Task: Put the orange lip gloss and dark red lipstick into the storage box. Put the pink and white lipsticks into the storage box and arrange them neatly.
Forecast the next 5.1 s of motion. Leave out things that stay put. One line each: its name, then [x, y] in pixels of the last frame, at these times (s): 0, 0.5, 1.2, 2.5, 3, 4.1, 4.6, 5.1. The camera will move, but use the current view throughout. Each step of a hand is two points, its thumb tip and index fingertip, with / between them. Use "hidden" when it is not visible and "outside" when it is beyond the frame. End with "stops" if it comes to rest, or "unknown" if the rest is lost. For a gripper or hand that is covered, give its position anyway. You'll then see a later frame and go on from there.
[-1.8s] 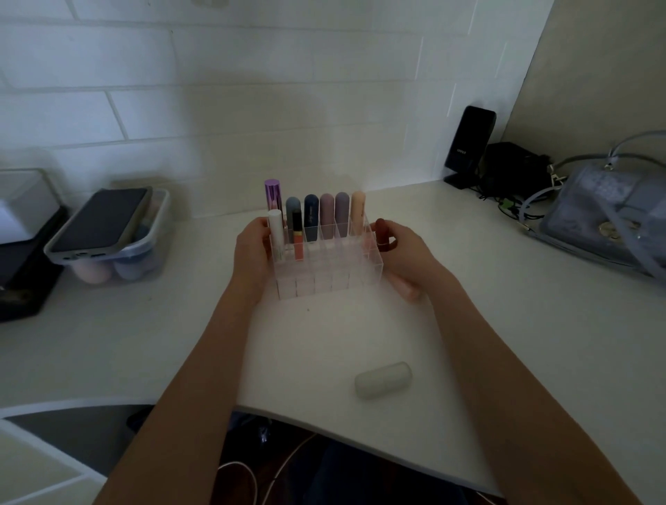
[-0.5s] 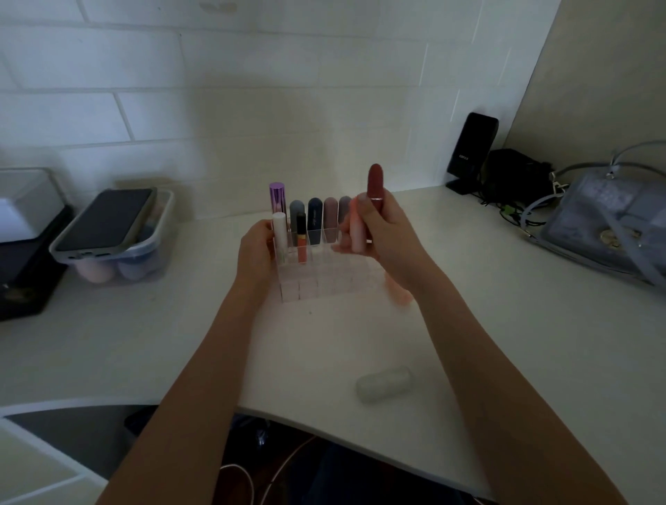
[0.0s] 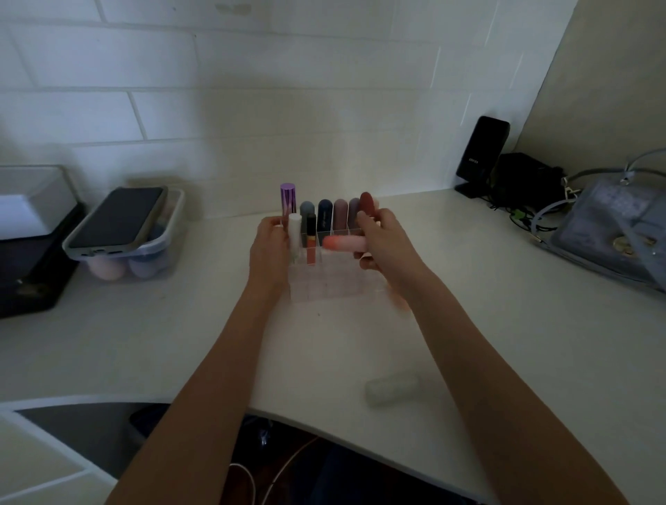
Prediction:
dark red lipstick: [368, 209] [365, 208] [327, 215] hidden hidden [371, 235] stops
pink and coral gradient lipstick: [344, 244] [348, 243] [269, 229] [369, 231] [400, 220] [386, 237] stops
pale peach-pink lipstick: [398, 296] [398, 296] [398, 296] [398, 296] [398, 296] [425, 265] [392, 237] [391, 242]
left hand: [287, 226]/[296, 223] [352, 251]/[347, 236] [274, 229]/[278, 234] [372, 236]/[364, 211] [383, 231]/[377, 216] [421, 270]/[410, 245] [380, 241]/[377, 224] [385, 242]/[384, 209]
right hand: [358, 212]/[357, 215] [357, 209]/[361, 203] [320, 226]/[331, 216] [450, 237]/[432, 223] [407, 209]/[413, 212] [454, 215]/[453, 221] [405, 225]/[394, 217] [382, 236]/[383, 227]

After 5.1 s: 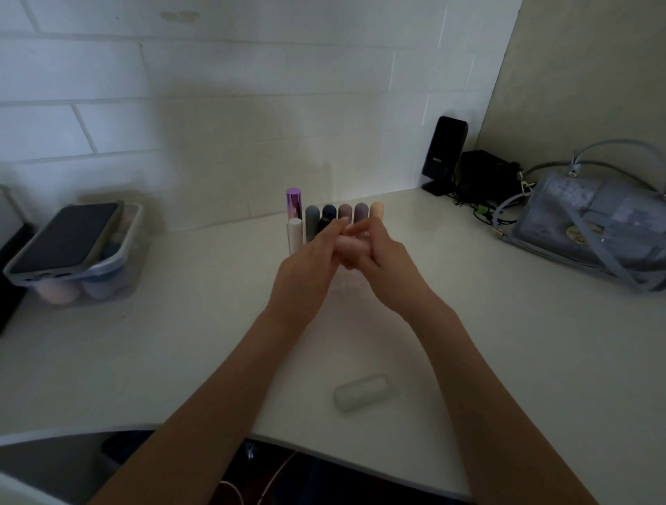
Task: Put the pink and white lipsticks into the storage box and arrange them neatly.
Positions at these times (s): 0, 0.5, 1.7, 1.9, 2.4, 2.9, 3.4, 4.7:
pale peach-pink lipstick: [353, 246] [374, 222] [364, 244] stops
white lipstick: [362, 393] [362, 393] [362, 393] [362, 393] [362, 393] [355, 364] [398, 212] [356, 228]
left hand: [348, 245]/[345, 213] [338, 240]/[332, 205] [307, 239]/[288, 197] [312, 236]/[275, 202] [317, 233]/[294, 224] [316, 234]/[294, 225] [316, 233]/[294, 225] [341, 241]/[335, 228]
right hand: [345, 240]/[346, 230] [372, 210]/[379, 217] [378, 211]/[369, 211] [333, 307]/[339, 299] [340, 378]/[334, 348] [339, 369]/[335, 347] [395, 203]/[389, 212] [361, 233]/[362, 213]

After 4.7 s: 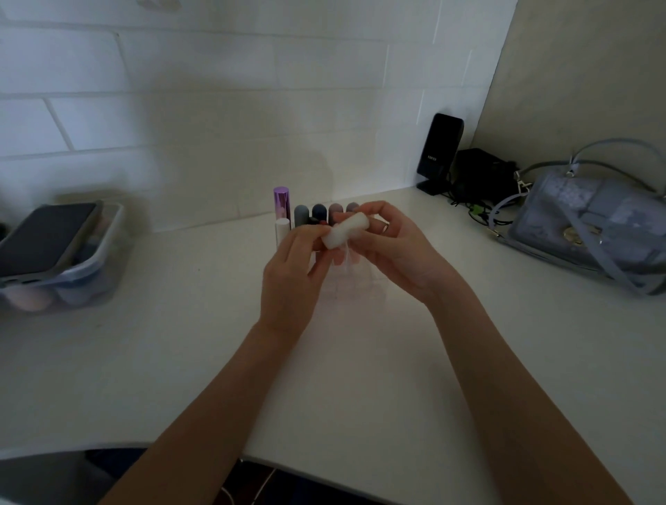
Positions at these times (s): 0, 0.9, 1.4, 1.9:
white lipstick: [346, 230] [370, 241] [387, 253] [404, 264]
clear lipstick storage box: [340, 276] [340, 276] [354, 287] [360, 292]
left hand: [330, 244]/[324, 230] [289, 222]/[264, 209] [309, 219]/[324, 215] [314, 227]/[338, 234]
right hand: [352, 236]/[353, 215] [372, 230]/[372, 225] [402, 206]/[385, 228] [420, 210]/[384, 233]

